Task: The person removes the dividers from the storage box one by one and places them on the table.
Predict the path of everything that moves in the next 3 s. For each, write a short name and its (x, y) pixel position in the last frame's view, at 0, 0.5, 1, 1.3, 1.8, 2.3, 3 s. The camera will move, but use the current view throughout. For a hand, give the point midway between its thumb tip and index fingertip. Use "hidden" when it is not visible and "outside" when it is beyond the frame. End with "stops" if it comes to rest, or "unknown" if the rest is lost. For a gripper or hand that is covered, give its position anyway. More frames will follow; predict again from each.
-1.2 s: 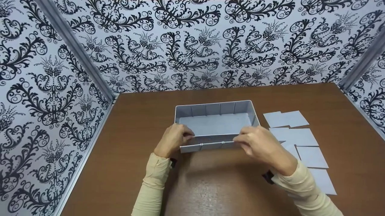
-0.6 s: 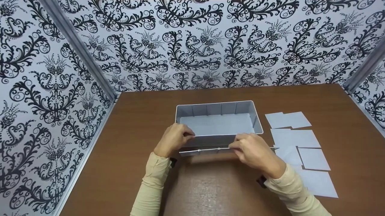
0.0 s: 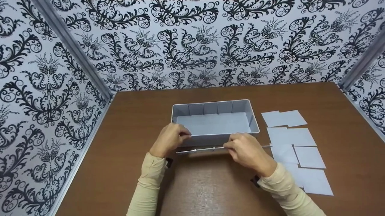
long gray plastic divider: (224, 148) (223, 150) (222, 153) (219, 153) stops
right hand: (229, 150) (226, 151) (226, 157) (225, 160) (225, 161) stops

